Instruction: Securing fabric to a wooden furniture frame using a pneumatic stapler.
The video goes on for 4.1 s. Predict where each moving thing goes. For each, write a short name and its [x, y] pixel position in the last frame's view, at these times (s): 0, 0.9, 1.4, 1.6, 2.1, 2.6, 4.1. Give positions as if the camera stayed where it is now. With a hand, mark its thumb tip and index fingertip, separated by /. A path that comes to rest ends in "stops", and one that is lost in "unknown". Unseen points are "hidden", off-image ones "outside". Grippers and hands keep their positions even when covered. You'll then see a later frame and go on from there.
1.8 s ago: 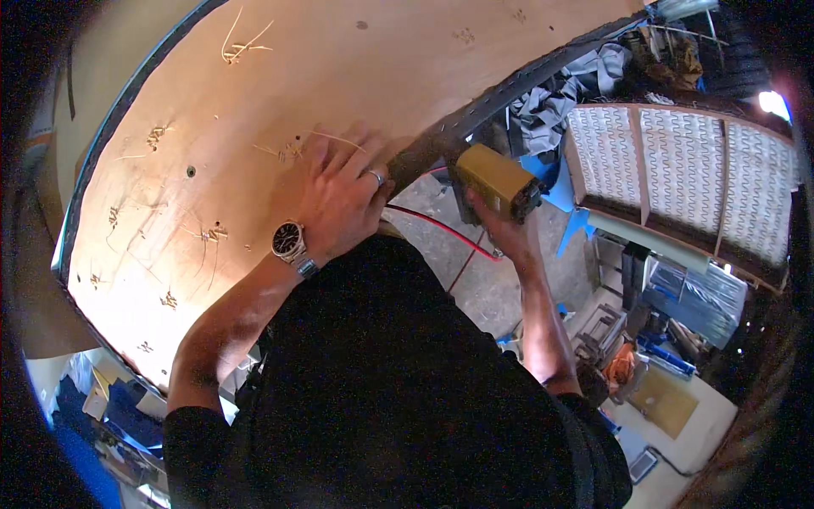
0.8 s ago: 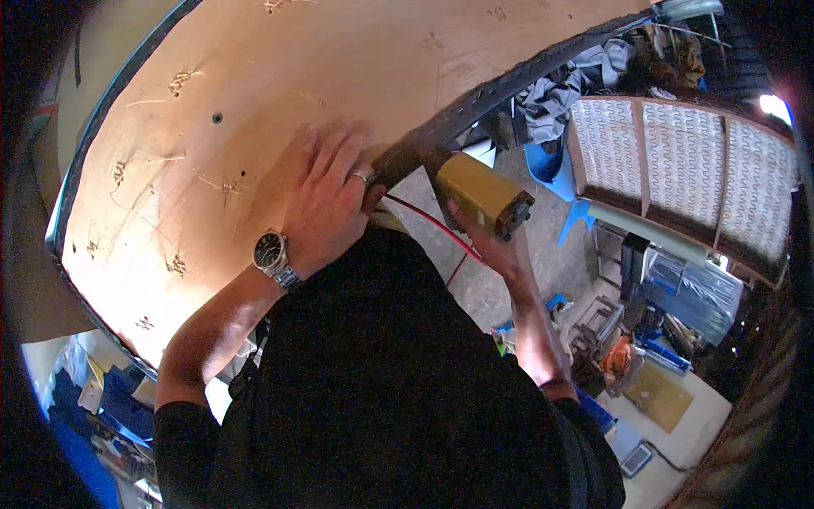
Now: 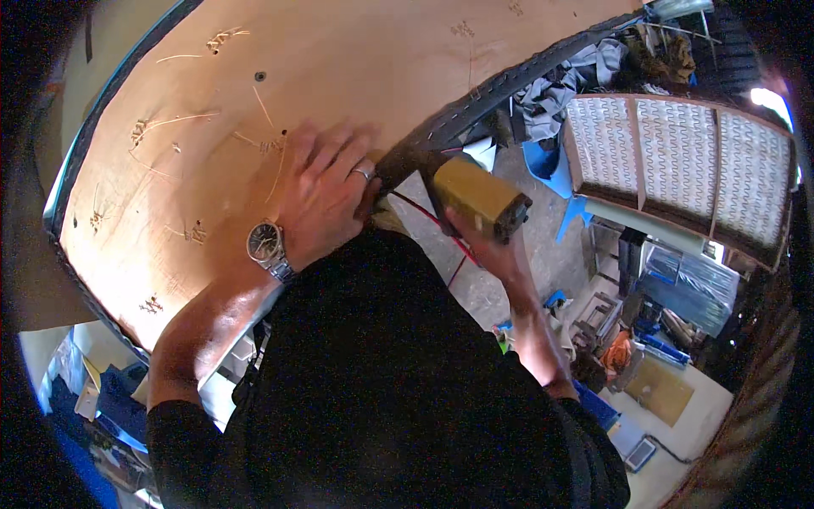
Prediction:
yellow pneumatic stapler: [477, 197] [430, 248] [401, 257] [404, 266] [379, 292] hidden [430, 297]
left hand: [369, 184]/[369, 163] [311, 229]/[307, 208] [269, 281]/[264, 256] [272, 274]/[266, 263] [274, 271]/[270, 258] [248, 285]/[252, 263] [431, 88]/[449, 27]
right hand: [448, 214]/[458, 190] [399, 270]/[404, 250] [374, 278]/[383, 252] [368, 288]/[380, 255] [345, 312]/[360, 285] unknown

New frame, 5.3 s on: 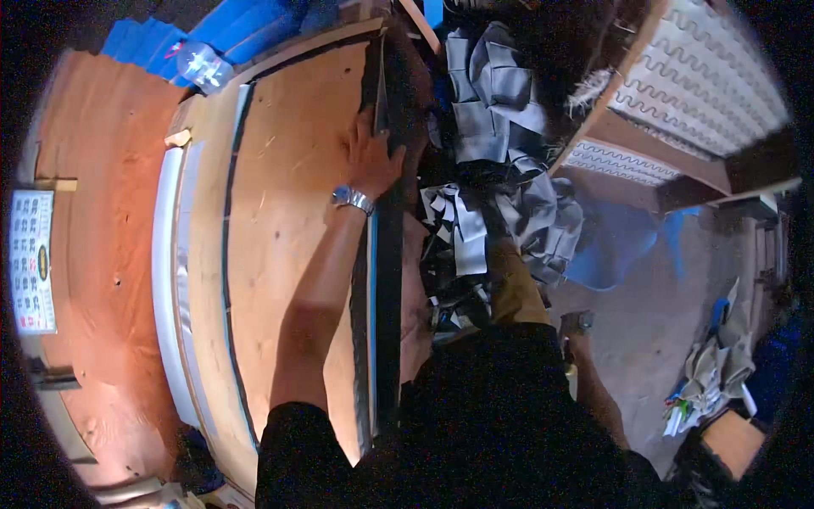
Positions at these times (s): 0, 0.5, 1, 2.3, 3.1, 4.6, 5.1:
yellow pneumatic stapler: [576, 327] [528, 179] [509, 149] [430, 86] [456, 109] [423, 131] [432, 242]
left hand: [400, 153]/[385, 135] [396, 93]/[383, 81] [380, 100]/[374, 94] [377, 104]/[374, 91] [384, 182]/[381, 173] [384, 282]/[378, 280] [370, 261]/[364, 261]
right hand: [568, 333]/[567, 332] [523, 196]/[527, 201] [492, 150]/[499, 152] [434, 102]/[434, 87] [453, 121]/[454, 113] [421, 159]/[426, 140] [430, 270]/[435, 245]

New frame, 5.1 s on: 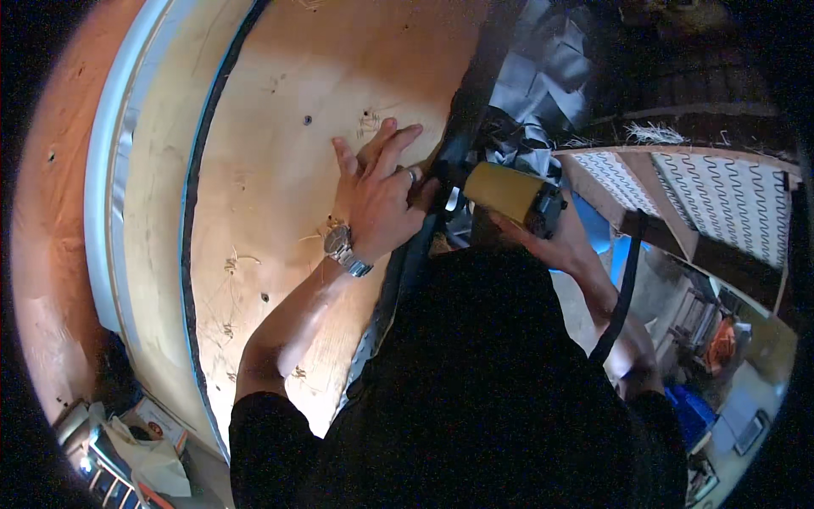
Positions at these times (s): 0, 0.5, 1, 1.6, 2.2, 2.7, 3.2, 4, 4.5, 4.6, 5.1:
yellow pneumatic stapler: [509, 196] [495, 178] [491, 170] [466, 278] [459, 277] [455, 273] [430, 378] [532, 270] [539, 118] [533, 103] [549, 15]
left hand: [427, 186]/[414, 182] [421, 230]/[414, 220] [417, 316]/[406, 311] [382, 285]/[374, 283] [394, 341]/[382, 333] [378, 395]/[371, 393] [355, 375]/[347, 373] [378, 257]/[355, 234] outside outside outside
right hand: [501, 225]/[505, 198] [486, 208]/[485, 179] [481, 197]/[476, 171] [467, 298]/[469, 276] [447, 299]/[442, 272] [438, 295]/[437, 268] [415, 397]/[419, 368] [519, 287]/[524, 276] [540, 126]/[541, 115] [535, 115]/[538, 104] [545, 20]/[546, 17]

